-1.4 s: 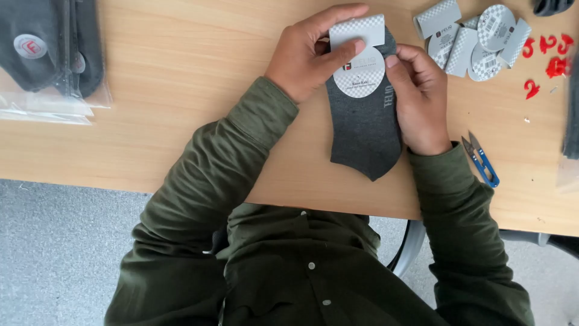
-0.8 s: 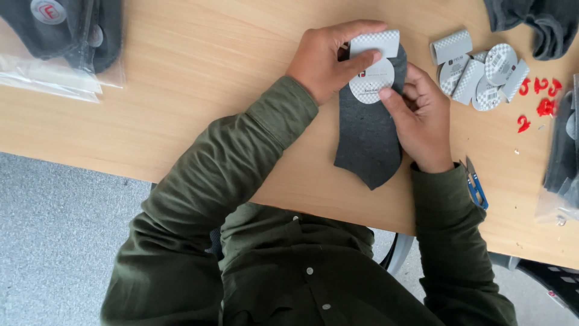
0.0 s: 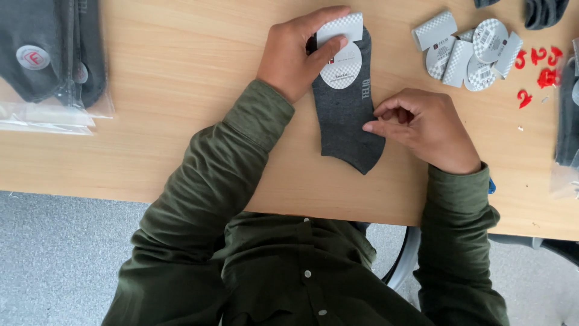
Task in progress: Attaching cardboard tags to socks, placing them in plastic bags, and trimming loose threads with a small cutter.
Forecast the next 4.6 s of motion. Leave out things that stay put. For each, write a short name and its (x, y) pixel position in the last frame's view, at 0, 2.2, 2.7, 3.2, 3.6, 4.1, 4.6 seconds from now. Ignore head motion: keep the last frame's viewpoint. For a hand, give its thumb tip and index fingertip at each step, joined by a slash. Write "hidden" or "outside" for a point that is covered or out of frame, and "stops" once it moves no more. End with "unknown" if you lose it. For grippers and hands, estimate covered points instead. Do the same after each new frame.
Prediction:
dark grey sock pair with cardboard tag: (345, 98) (353, 104) (347, 99) (350, 103) (351, 105) stops
small round sticker with red logo: hidden hidden hidden outside (386, 137) (376, 140) (373, 138)
left hand: (343, 39)/(345, 9) (345, 45)/(353, 14) (340, 38)/(349, 7) (342, 45)/(349, 16) (347, 45)/(355, 19) stops

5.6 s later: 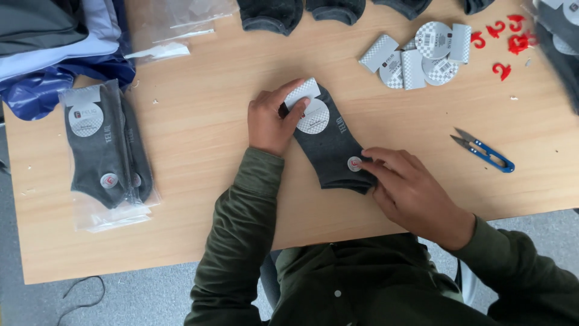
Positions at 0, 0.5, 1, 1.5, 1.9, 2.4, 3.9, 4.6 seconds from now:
dark grey sock pair with cardboard tag: (329, 139) (328, 140) (340, 145) (351, 132) (356, 132) (363, 121) (390, 117) (407, 119)
small round sticker with red logo: (355, 164) (354, 164) (365, 171) (370, 162) (375, 162) (378, 153) (404, 151) hidden
clear plastic bag: (161, 27) (161, 27) (161, 27) (161, 27) outside outside (280, 98) (363, 69)
left hand: (306, 100)/(301, 81) (308, 98)/(303, 77) (321, 100)/(313, 76) outside outside outside (326, 74)/(325, 71) (322, 161)/(316, 145)
right hand: (374, 184)/(357, 165) (367, 123)/(362, 100) (323, 101)/(332, 121) (345, 88)/(337, 89) (347, 91)/(336, 92) (364, 76)/(350, 75) (401, 68)/(366, 71) (423, 72)/(398, 72)

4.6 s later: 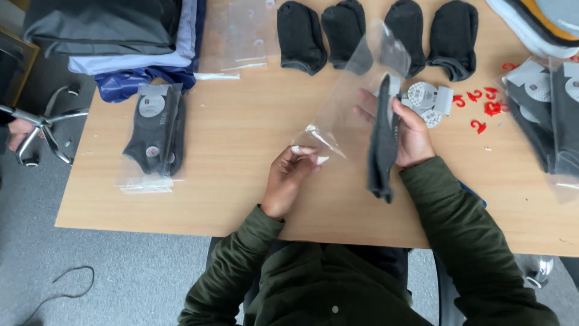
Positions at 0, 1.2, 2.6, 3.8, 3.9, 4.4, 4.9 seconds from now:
dark grey sock pair with cardboard tag: (384, 138) (366, 149) (357, 145) (351, 160) stops
small round sticker with red logo: hidden (377, 175) (368, 171) (371, 175) stops
clear plastic bag: (353, 95) (289, 75) (287, 86) (276, 87) (278, 88) (298, 96) (288, 95)
left hand: (314, 158)/(312, 147) (293, 88)/(303, 91) (300, 107)/(294, 96) (310, 117)/(306, 102) (312, 118)/(308, 103) (321, 126)/(316, 107) (312, 118)/(305, 101)
right hand: (396, 104)/(379, 102) (362, 113)/(354, 118) (355, 119)/(354, 125) (341, 140)/(345, 148) (341, 140)/(344, 147) (339, 137)/(340, 142) (340, 139)/(344, 146)

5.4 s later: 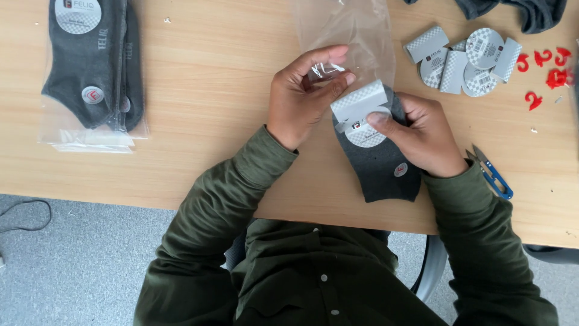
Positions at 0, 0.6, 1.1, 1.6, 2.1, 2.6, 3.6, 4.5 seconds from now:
dark grey sock pair with cardboard tag: (377, 145) (379, 139) (378, 140) (383, 147) (382, 144) (381, 137) (365, 116) (354, 97)
small round sticker with red logo: (401, 169) (399, 171) (397, 173) (404, 172) (401, 172) (397, 172) (383, 155) (381, 143)
clear plastic bag: (348, 50) (346, 50) (349, 55) (349, 52) (346, 54) (350, 59) (352, 68) (345, 59)
left hand: (351, 81)/(345, 51) (359, 89)/(355, 55) (356, 86)/(353, 51) (337, 71)/(343, 48) (348, 78)/(344, 52) (353, 83)/(351, 55) (360, 98)/(355, 42) (349, 77)/(338, 45)
right hand: (370, 116)/(372, 122) (374, 107)/(374, 115) (377, 109)/(368, 113) (378, 116)/(380, 125) (378, 114)/(379, 121) (381, 106)/(381, 117) (375, 106)/(369, 98) (367, 113)/(367, 128)

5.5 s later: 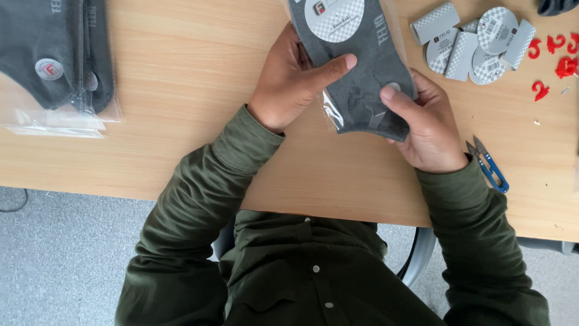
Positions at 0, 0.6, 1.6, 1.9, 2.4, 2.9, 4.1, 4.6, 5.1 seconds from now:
dark grey sock pair with cardboard tag: (356, 53) (356, 47) (351, 38) (356, 38) (355, 40) (352, 44) (348, 47) (337, 32) (341, 32)
small round sticker with red logo: (392, 89) (393, 82) (388, 76) (393, 75) (394, 72) (396, 73) (388, 68) (381, 56) (383, 53)
clear plastic bag: (348, 38) (354, 41) (351, 38) (356, 39) (357, 45) (357, 51) (351, 54) (342, 43) (353, 51)
left hand: (352, 56)/(342, 24) (363, 72)/(359, 37) (366, 69)/(342, 18) (369, 76)/(343, 23) (377, 78)/(349, 36) (381, 91)/(373, 58) (346, 58)/(348, 47) (339, 46)/(338, 28) (368, 73)/(374, 53)
right hand: (386, 91)/(379, 77) (385, 81)/(380, 69) (373, 89)/(367, 76) (380, 81)/(376, 88) (382, 75)/(370, 87) (391, 75)/(377, 73) (382, 75)/(369, 75) (380, 84)/(367, 67) (381, 76)/(372, 73)

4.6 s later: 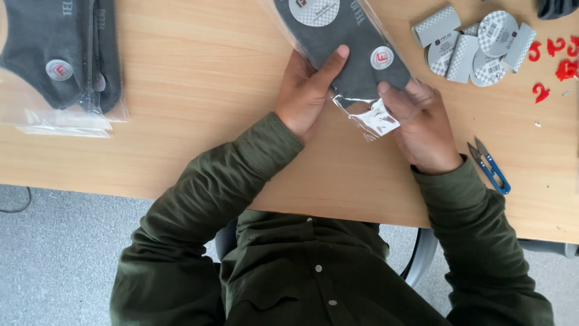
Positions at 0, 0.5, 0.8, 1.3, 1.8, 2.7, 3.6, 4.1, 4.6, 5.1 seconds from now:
dark grey sock pair with cardboard tag: (339, 34) (344, 34) (342, 31) (345, 40) (338, 38) (346, 35) (487, 48) (520, 28) (505, 42) (361, 102)
small round sticker with red logo: (382, 58) (384, 55) (382, 49) (380, 56) (378, 48) (378, 51) hidden hidden hidden (367, 145)
clear plastic bag: (344, 45) (355, 53) (354, 50) (360, 63) (359, 59) (358, 61) (511, 24) (539, 11) (527, 19) (356, 148)
left hand: (341, 48)/(340, 31) (370, 74)/(375, 55) (331, 41)/(331, 32) (350, 65)/(347, 47) (332, 52)/(322, 39) (332, 51)/(323, 30) (369, 114)/(393, 98) (361, 111)/(383, 63) (369, 111)/(374, 86) (341, 44)/(362, 38)
right hand: (381, 86)/(368, 69) (382, 78)/(374, 75) (383, 77)/(375, 58) (387, 82)/(371, 79) (399, 83)/(395, 82) (417, 133)/(417, 107) outside unknown

